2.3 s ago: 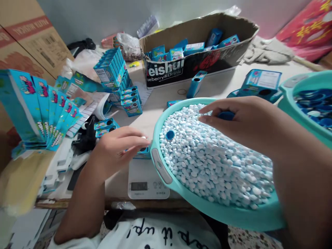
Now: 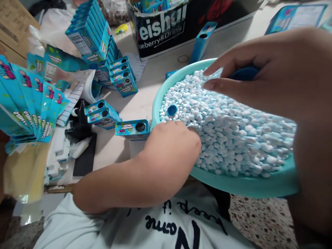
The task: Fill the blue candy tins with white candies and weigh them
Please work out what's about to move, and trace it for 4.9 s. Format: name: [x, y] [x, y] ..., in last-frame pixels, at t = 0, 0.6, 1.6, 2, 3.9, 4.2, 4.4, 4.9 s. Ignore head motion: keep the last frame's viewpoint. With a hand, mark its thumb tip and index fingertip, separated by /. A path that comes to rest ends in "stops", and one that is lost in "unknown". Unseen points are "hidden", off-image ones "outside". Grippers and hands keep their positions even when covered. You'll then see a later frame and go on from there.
left hand: [174, 144]/[178, 150] [177, 146]/[176, 155] [175, 141]/[177, 145] [140, 117]/[146, 113] [173, 147]/[182, 147] [186, 147]/[185, 148] [188, 145]/[187, 146] [179, 144]/[181, 151]
right hand: [202, 75]/[204, 77] [204, 80]/[214, 80] [204, 84]/[204, 80] [206, 84]/[207, 85] unknown

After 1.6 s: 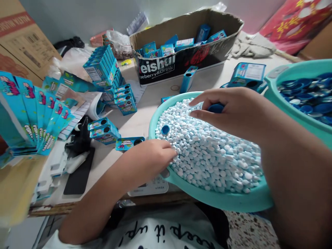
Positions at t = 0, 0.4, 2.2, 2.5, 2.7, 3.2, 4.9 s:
left hand: [167, 157]/[169, 161] [139, 135]/[144, 132] [165, 162]/[173, 162] [177, 163]/[176, 164] [179, 161]/[178, 162] [171, 160]/[173, 166] [91, 138]/[80, 127]

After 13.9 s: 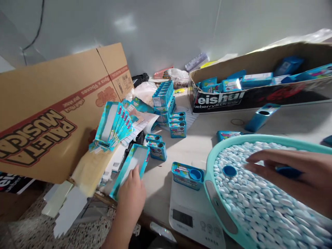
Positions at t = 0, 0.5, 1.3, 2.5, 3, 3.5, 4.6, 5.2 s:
blue candy tin: [157, 150] [157, 150] [157, 150] hidden hidden [157, 162] [181, 142] [181, 142]
blue candy tin: [154, 139] [154, 139] [154, 139] hidden hidden [165, 156] [178, 131] [178, 131]
turquoise cardboard display box: [130, 172] [119, 152] [134, 134] hidden hidden [133, 135] stops
handful of blue caps: [288, 171] [282, 178] [288, 186] [258, 187] [275, 192] [295, 197] [298, 193] [296, 194]
left hand: [138, 179]/[138, 165] [132, 156]/[129, 141] [134, 140]/[135, 130] unknown
right hand: [245, 164]/[245, 165] [242, 166]/[235, 167] [247, 175]/[235, 173] [251, 193]/[242, 181] unknown

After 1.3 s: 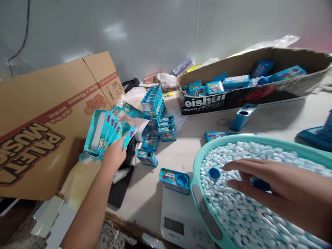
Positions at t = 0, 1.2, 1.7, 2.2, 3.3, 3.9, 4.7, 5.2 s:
blue candy tin: [147, 158] hidden hidden [147, 168] [170, 145] stops
blue candy tin: [150, 141] hidden hidden [152, 161] [166, 135] stops
handful of blue caps: [261, 184] [235, 187] [251, 190] [267, 194] [269, 189] [269, 191] [274, 195] [275, 192]
right hand: [225, 175]/[218, 174] [228, 194]/[222, 182] unknown

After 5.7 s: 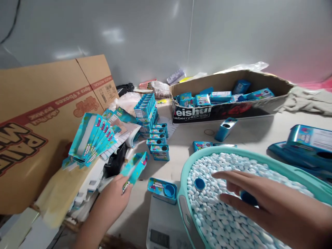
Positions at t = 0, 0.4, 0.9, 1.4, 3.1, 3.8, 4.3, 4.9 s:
blue candy tin: [162, 190] [162, 190] [136, 158] [140, 152] [141, 150] [140, 151] stops
blue candy tin: [160, 152] [160, 152] [160, 152] [160, 152] [160, 152] [162, 153] [163, 193] [157, 189]
turquoise cardboard display box: [133, 169] [138, 174] [140, 178] stops
round blue cap: [200, 183] [200, 183] [200, 183] [200, 183] [200, 183] [204, 174] [207, 164] hidden
handful of blue caps: [247, 203] [245, 205] [244, 204] [244, 203] hidden [228, 186] [235, 178] hidden
round blue cap: [170, 190] [170, 190] [140, 157] [142, 150] stops
left hand: [128, 182]/[131, 185] [139, 172]/[143, 169] [140, 162]/[144, 153] [142, 156]/[143, 144] [143, 155]/[140, 142] [152, 155]/[155, 157] [157, 195]/[158, 195] [131, 171]/[134, 165]

